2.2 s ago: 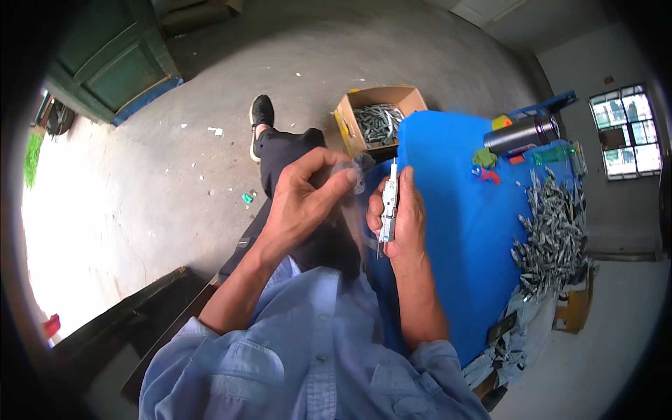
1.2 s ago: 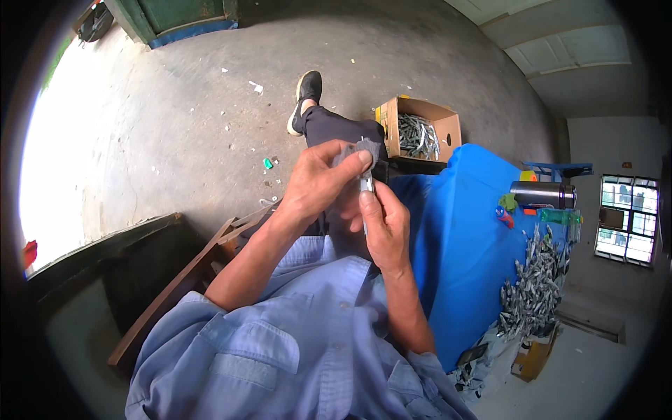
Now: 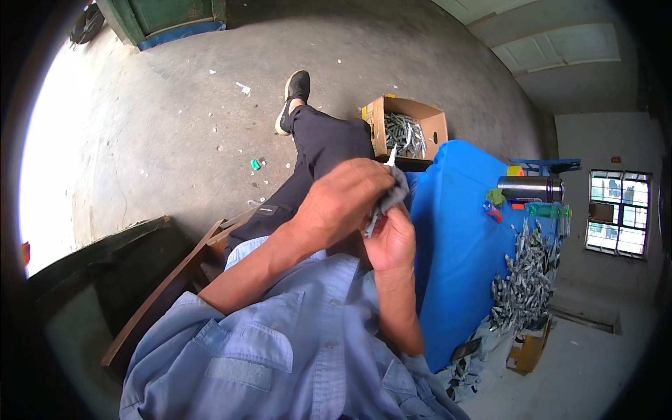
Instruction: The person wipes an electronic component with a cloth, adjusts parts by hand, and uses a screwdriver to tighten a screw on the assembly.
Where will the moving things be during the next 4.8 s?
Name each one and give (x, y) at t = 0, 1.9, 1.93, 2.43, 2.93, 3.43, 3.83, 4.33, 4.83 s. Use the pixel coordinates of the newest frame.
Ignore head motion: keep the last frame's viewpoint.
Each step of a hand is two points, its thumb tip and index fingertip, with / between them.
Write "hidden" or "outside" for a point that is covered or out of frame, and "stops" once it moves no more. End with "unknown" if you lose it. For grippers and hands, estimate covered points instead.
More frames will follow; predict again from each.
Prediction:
slim white and grey electronic component: (384, 189) (400, 181) (399, 179) (369, 180) (404, 153) (430, 176) (445, 186) (456, 182) (449, 191)
dark grey cloth: (395, 189) (382, 192) (383, 190) (384, 156) (410, 145) (466, 163) (450, 209) (476, 195) (484, 184)
left hand: (372, 193)/(389, 179) (377, 234)/(394, 222) (377, 232)/(393, 220) (360, 161)/(372, 150) (392, 178)/(405, 167) (429, 172)/(445, 165) (417, 227)/(434, 221) (444, 203)/(459, 200) (454, 184)/(469, 181)
right hand: (393, 195)/(379, 179) (413, 185)/(391, 174) (412, 185)/(390, 174) (381, 177)/(366, 176) (413, 161)/(391, 154) (438, 174)/(426, 173) (454, 185)/(438, 173) (458, 191)/(450, 185) (459, 187)/(450, 184)

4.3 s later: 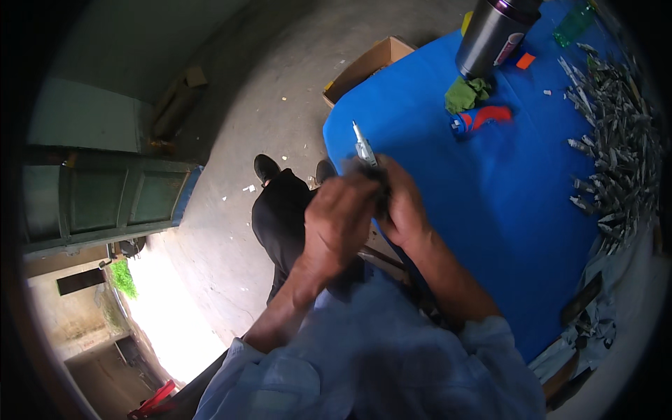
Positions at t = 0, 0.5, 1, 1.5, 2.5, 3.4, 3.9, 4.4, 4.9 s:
slim white and grey electronic component: (366, 155) (370, 172) (357, 151) (373, 155) (412, 137) (394, 161) (395, 172) stops
dark grey cloth: (366, 172) (359, 145) (370, 180) (374, 193) (367, 147) (362, 148) stops
left hand: (365, 199)/(371, 185) (350, 173)/(353, 157) (351, 196)/(356, 184) (360, 215)/(361, 203) (368, 176)/(361, 152) (367, 202)/(359, 190) (353, 197)/(352, 191) stops
right hand: (382, 161)/(362, 168) (380, 154)/(363, 166) (376, 156)/(356, 164) (387, 152)/(362, 152) (420, 141)/(410, 116) (379, 164)/(375, 155) (372, 174)/(376, 160) stops

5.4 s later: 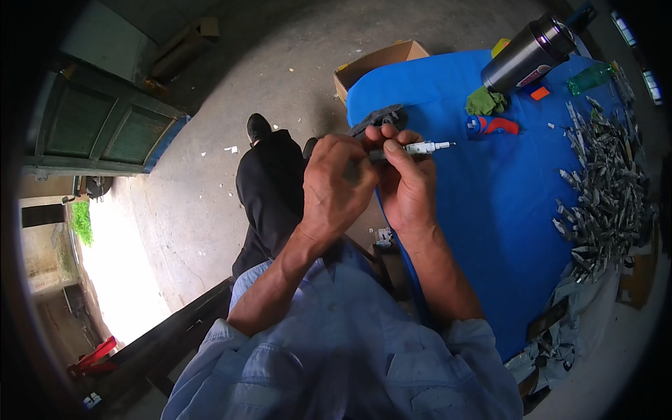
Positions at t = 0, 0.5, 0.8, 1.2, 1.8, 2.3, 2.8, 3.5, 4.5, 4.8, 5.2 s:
slim white and grey electronic component: (414, 149) (412, 147) (413, 147) (413, 151) (410, 154) (317, 210) (299, 236) (290, 232) (304, 236) (302, 237) (302, 230)
left hand: (361, 162)/(359, 156) (366, 168)/(364, 156) (366, 165)/(366, 156) (364, 165)/(361, 158) (357, 161)/(362, 155) (281, 220)/(285, 209) (286, 242)/(284, 229) (272, 239)/(274, 225) (290, 242)/(291, 233) (288, 236)/(292, 229) (287, 232)/(291, 221)
right hand: (390, 145)/(402, 135) (395, 141)/(406, 133) (392, 142)/(405, 135) (388, 147)/(401, 139) (394, 148)/(400, 131) (331, 210)/(320, 179) (303, 240)/(294, 225) (295, 236)/(288, 228) (308, 239)/(304, 239) (305, 239)/(301, 232) (306, 233)/(302, 228)

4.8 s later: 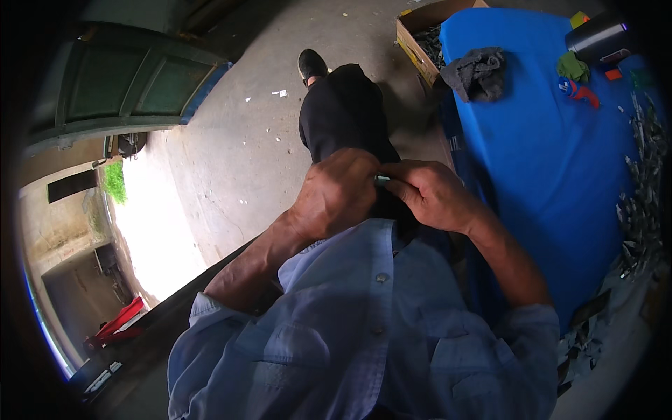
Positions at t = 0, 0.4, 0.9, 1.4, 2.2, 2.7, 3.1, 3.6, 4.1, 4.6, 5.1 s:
slim white and grey electronic component: (382, 181) (384, 172) (392, 171) (389, 175) (390, 167) (398, 154) (404, 148) (413, 143) stops
left hand: (365, 180)/(372, 170) (365, 174)/(373, 161) (372, 179)/(384, 164) (368, 181)/(379, 167) (367, 164)/(373, 154) (343, 139)/(347, 131) (381, 152)/(384, 143) (399, 149)/(398, 137) (397, 143)/(401, 134) (392, 147)/(398, 131) (392, 148)/(395, 137)
right hand: (386, 183)/(380, 175) (390, 177)/(383, 171) (393, 174)/(386, 165) (391, 179)/(384, 167) (390, 178)/(381, 161) (399, 170)/(392, 150) (406, 166)/(402, 146) (408, 158)/(410, 140) (412, 156)/(414, 137) (414, 152)/(409, 142) (411, 155)/(406, 146)

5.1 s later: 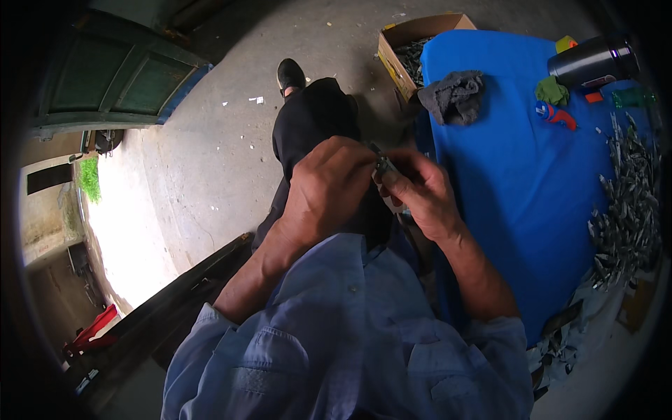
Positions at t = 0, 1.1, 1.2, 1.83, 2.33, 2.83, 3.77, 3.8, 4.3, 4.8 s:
slim white and grey electronic component: (384, 165) (379, 172) (379, 168) (379, 179) stops
left hand: (365, 167)/(369, 157) (354, 178)/(364, 165) (350, 179)/(362, 166) (350, 183)/(366, 166) (349, 195)/(365, 172) (349, 188)/(363, 175) (351, 192)/(366, 175) (352, 193)/(366, 174) (353, 185)/(367, 172) (357, 178)/(366, 166)
right hand: (383, 175)/(378, 165) (381, 182)/(375, 170) (381, 181)/(375, 171) (376, 185)/(368, 179) (374, 191)/(367, 188) (373, 193)/(366, 188) (376, 194)/(366, 187) (376, 195)/(366, 188) (375, 195)/(366, 185) (376, 190)/(367, 180)

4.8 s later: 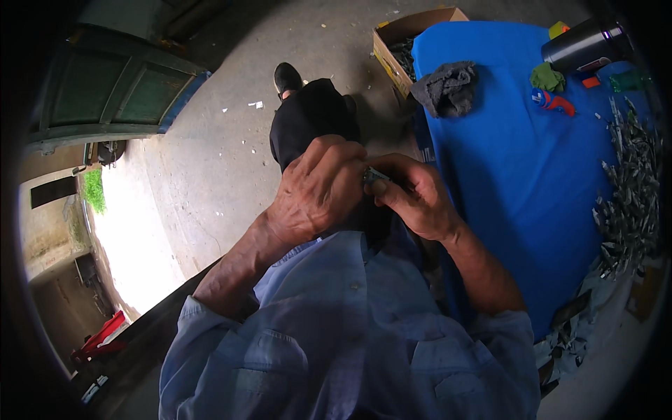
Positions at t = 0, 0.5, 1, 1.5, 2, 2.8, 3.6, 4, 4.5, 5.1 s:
slim white and grey electronic component: (375, 177) (374, 164) (378, 163) (378, 166) (378, 165) (378, 161) (377, 166) (381, 163) (407, 152) (384, 176)
left hand: (353, 176)/(361, 163) (329, 156)/(338, 146) (358, 167)/(359, 157) (361, 168)/(357, 163) (360, 163)/(357, 160) (362, 165)/(360, 157) (359, 163)/(355, 161) (310, 138)/(313, 144) (354, 130)/(353, 130) (364, 177)/(369, 170)
right hand: (372, 187)/(363, 177) (380, 176)/(370, 166) (375, 178)/(374, 160) (375, 183)/(373, 163) (375, 182)/(375, 161) (375, 179)/(376, 160) (376, 180)/(377, 163) (382, 180)/(382, 161) (414, 159)/(395, 142) (390, 183)/(376, 161)

